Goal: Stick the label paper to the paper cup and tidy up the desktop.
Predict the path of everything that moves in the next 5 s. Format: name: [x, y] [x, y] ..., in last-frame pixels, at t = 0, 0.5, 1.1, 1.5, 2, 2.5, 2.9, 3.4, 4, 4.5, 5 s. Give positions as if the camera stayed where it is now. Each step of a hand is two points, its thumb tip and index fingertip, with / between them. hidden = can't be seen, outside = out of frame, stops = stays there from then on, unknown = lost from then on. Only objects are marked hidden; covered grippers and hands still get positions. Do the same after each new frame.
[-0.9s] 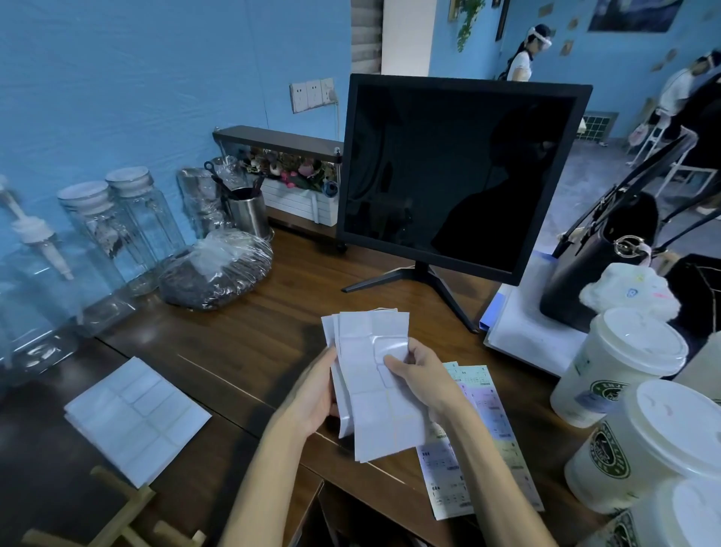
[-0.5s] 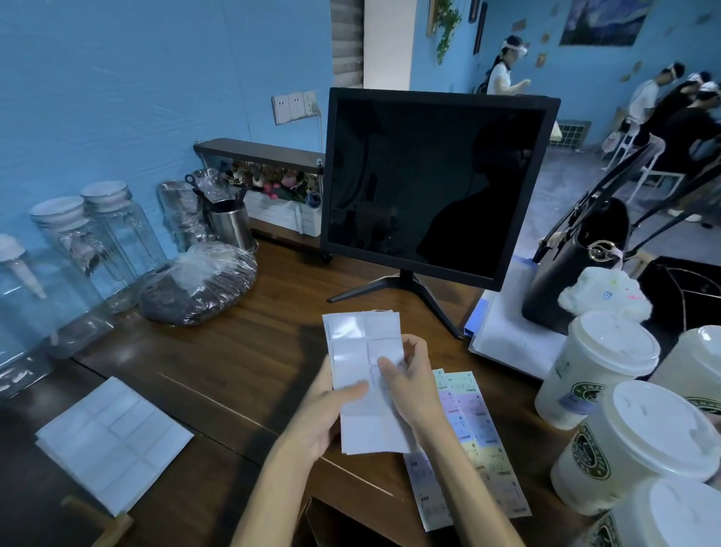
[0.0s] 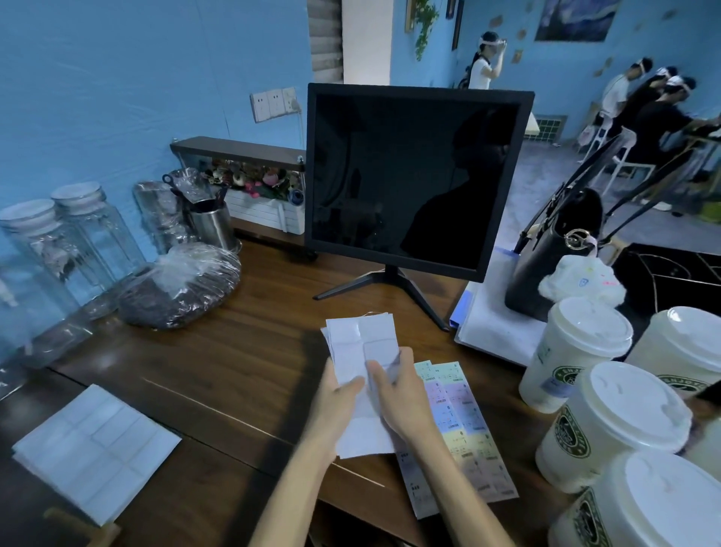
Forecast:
stack of white label sheets: [365, 383] [345, 390] [345, 394] [345, 394] [331, 389] [318, 395] hidden hidden hidden hidden hidden
pastel multicolored label sheets: [453, 434] [453, 434] [430, 443] [411, 440] [390, 394] [353, 408] [361, 379] [365, 362] [382, 373] [383, 388] [391, 339]
left hand: [366, 374]/[357, 348] [348, 377]/[337, 354] [347, 380]/[335, 363] [343, 379]/[335, 360] [321, 382]/[320, 357] [348, 372]/[343, 355] [352, 360]/[343, 329] [360, 370]/[346, 347] [378, 361]/[371, 348] [375, 346]/[366, 331] [378, 319]/[371, 313]
right hand: [371, 358]/[385, 356] [419, 389]/[470, 370] [404, 407]/[451, 352] [394, 399]/[429, 350] [397, 347]/[409, 331] [360, 348]/[376, 323] [377, 354]/[379, 339] [376, 367]/[391, 341] [383, 390]/[386, 359] [391, 418]/[382, 378] [392, 367]/[391, 341]

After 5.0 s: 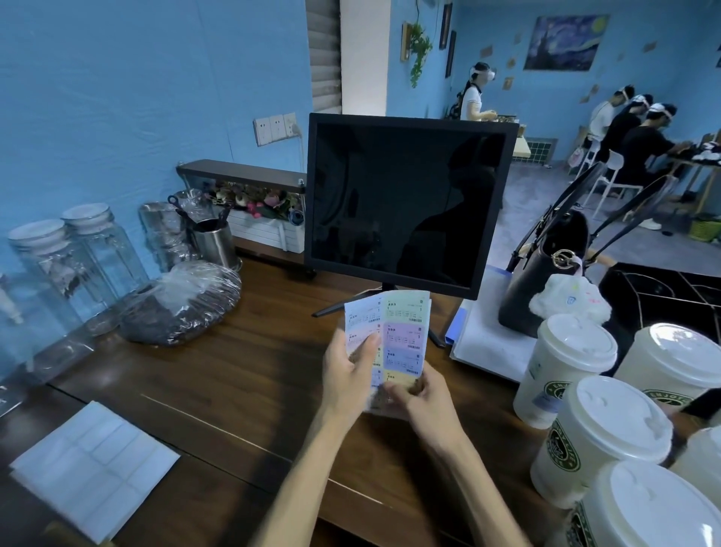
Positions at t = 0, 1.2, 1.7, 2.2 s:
pastel multicolored label sheets: [386, 353] [382, 367] [383, 396] [382, 402]
left hand: [375, 335]/[368, 330] [373, 370]/[365, 346] [366, 392]/[349, 362] [373, 395]/[337, 358]
right hand: [389, 383]/[388, 357] [389, 380]/[399, 350] [388, 387]/[403, 374] [386, 389]/[422, 358]

